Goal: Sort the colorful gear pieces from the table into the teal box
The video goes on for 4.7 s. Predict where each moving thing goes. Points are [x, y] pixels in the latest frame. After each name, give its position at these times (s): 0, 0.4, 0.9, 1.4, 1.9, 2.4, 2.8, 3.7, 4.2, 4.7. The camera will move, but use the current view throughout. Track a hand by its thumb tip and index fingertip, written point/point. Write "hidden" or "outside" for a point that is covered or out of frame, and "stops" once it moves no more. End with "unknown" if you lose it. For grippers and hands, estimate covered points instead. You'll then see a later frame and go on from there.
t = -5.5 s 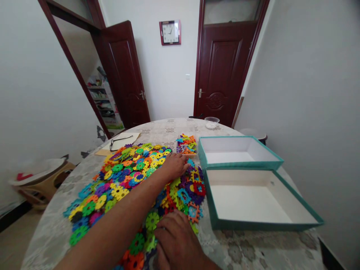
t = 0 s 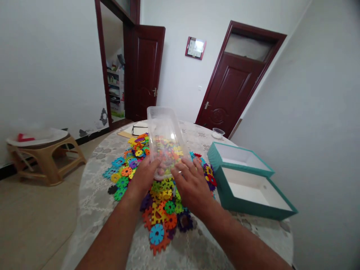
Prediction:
clear plastic container: [166, 141] [187, 130] [196, 141] [198, 144] [198, 144] [201, 147] stops
pile of colorful gear pieces: [160, 184] [160, 184] [160, 184] [160, 184] [160, 184] [160, 184] [160, 184] [168, 179] [165, 180] [169, 177]
left hand: [164, 158]/[165, 159] [161, 155]/[159, 153] [162, 158]/[162, 156] [162, 158]/[162, 158] [159, 157]/[160, 157] [157, 160]/[159, 158] [159, 162]/[159, 159] [174, 164]/[170, 156] [170, 153]/[166, 147] [176, 165]/[173, 162]
right hand: [179, 180]/[172, 174] [197, 143]/[194, 143] [201, 147]/[201, 146] [200, 154]/[202, 152] [200, 159]/[201, 155] [202, 156]/[203, 154] [183, 190]/[180, 175] [178, 215]/[173, 192] [178, 215]/[173, 194] [181, 206]/[176, 191]

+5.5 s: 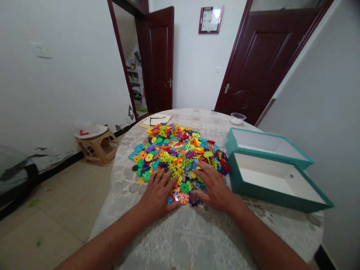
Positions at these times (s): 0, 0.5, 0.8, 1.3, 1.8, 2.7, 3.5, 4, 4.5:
small stack of green and orange gears: [184, 193] [184, 193] [184, 193] [184, 193] [184, 193] [187, 183] [193, 179] [192, 181] [193, 183]
left hand: [179, 202]/[179, 178] [182, 181]/[180, 168] [184, 178]/[180, 169] [169, 162]/[171, 158] [176, 199]/[179, 190] [181, 180]/[180, 184] [188, 185]/[185, 185] [188, 185]/[185, 184] [190, 181]/[192, 184]
right hand: [195, 192]/[193, 173] [195, 196]/[194, 177] [189, 192]/[189, 174] [190, 187]/[188, 177] [187, 189]/[186, 182] [192, 181]/[191, 182] [197, 181]/[194, 181] [196, 183]/[193, 183] [195, 187]/[190, 182]

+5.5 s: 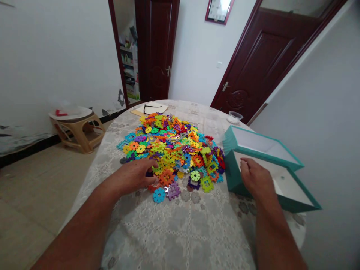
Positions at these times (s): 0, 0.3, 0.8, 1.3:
left hand: [156, 179]/[157, 172] [156, 185]/[159, 176] [160, 184]/[163, 180] [165, 181]/[171, 178]
right hand: [243, 163]/[240, 161] [229, 166]/[225, 161] [179, 198]/[174, 185] [180, 192]/[177, 175]

